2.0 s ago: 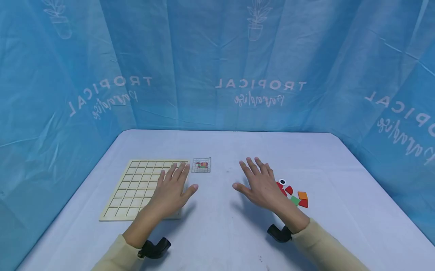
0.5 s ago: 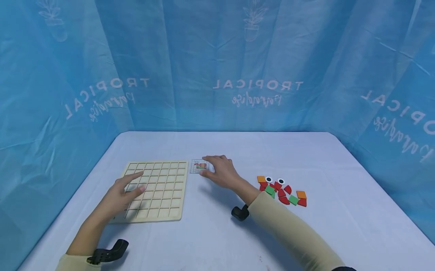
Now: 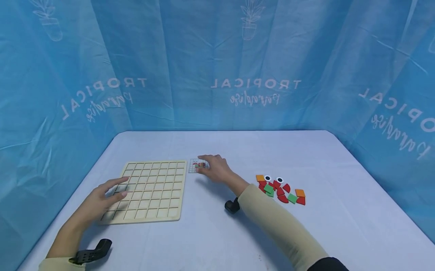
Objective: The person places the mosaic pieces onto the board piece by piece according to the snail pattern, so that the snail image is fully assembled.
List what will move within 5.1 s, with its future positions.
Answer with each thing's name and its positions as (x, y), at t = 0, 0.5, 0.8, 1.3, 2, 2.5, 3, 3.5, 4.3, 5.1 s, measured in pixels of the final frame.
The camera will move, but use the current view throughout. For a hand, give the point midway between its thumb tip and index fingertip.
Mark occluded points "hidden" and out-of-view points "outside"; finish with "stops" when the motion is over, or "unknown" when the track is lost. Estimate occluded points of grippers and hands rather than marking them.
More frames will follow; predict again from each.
wooden grid board: (148, 190) (148, 190) (148, 190) (147, 190) (176, 191) (202, 190) (219, 189) stops
snail pattern card: (198, 166) (198, 165) (198, 165) (199, 165) (220, 165) (243, 164) (260, 164) stops
left hand: (125, 184) (115, 187) (110, 187) (112, 192) (141, 195) (166, 194) (184, 193) stops
right hand: (193, 163) (192, 163) (192, 164) (194, 166) (217, 167) (239, 166) (256, 166) (259, 163) (280, 182) (280, 188)

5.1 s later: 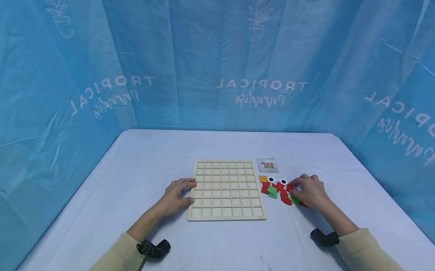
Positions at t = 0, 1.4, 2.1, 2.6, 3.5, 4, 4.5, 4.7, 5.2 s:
red quarter-circle piece: (290, 188) (246, 175) (242, 177) stops
red quarter-circle piece: (286, 201) (286, 201) (286, 201) (286, 201) (286, 201) (287, 200) (286, 203) (285, 203) (260, 186)
right hand: (284, 189) (241, 175) (236, 176) (237, 176) (280, 191) (282, 201) (278, 204) (277, 202) (253, 186)

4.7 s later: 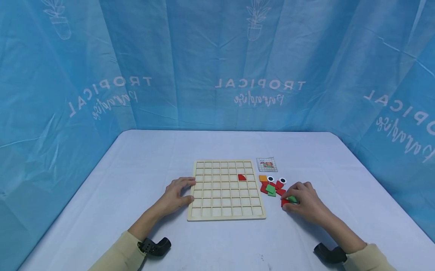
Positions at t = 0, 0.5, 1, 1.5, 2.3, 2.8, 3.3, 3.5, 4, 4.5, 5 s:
red quarter-circle piece: (285, 202) (260, 185) (243, 183) stops
orange square piece: (262, 178) (262, 178) (262, 178) (262, 178) (262, 178) (262, 177) (262, 176) (262, 176) (260, 173) (242, 171) (232, 172)
right hand: (276, 202) (252, 186) (236, 183) (235, 184) (260, 172) (258, 178) (257, 175) (257, 175) (256, 174) (239, 172) (229, 173)

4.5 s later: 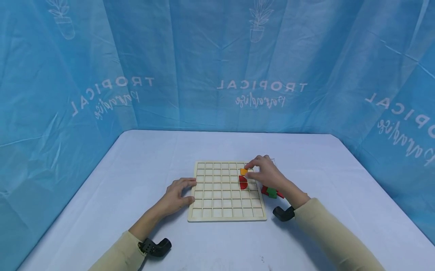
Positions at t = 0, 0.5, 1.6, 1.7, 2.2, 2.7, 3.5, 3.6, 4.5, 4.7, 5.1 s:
orange square piece: (243, 172) (233, 173) (234, 178) stops
orange square piece: (304, 195) (304, 195) (304, 195) (304, 195) (304, 195) (304, 195) (304, 196) (303, 196) (275, 182) (260, 183) (242, 182)
right hand: (240, 173) (230, 174) (230, 179) (230, 177) (262, 173) (295, 189) (300, 196) (299, 196) (271, 183) (255, 183) (238, 182)

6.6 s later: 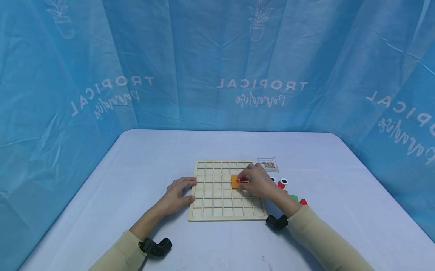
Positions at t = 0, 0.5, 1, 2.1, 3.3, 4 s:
red quarter-circle piece: (303, 202) (303, 202) (303, 203) (298, 200) (228, 173) (227, 177)
right hand: (233, 182) (272, 182) (294, 199) (292, 199) (225, 173) (224, 177)

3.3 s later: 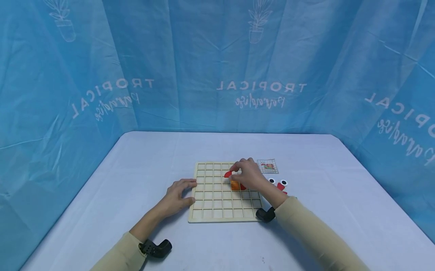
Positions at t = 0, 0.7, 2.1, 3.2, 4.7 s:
right hand: (225, 174) (223, 178) (266, 179) (279, 195) (280, 187)

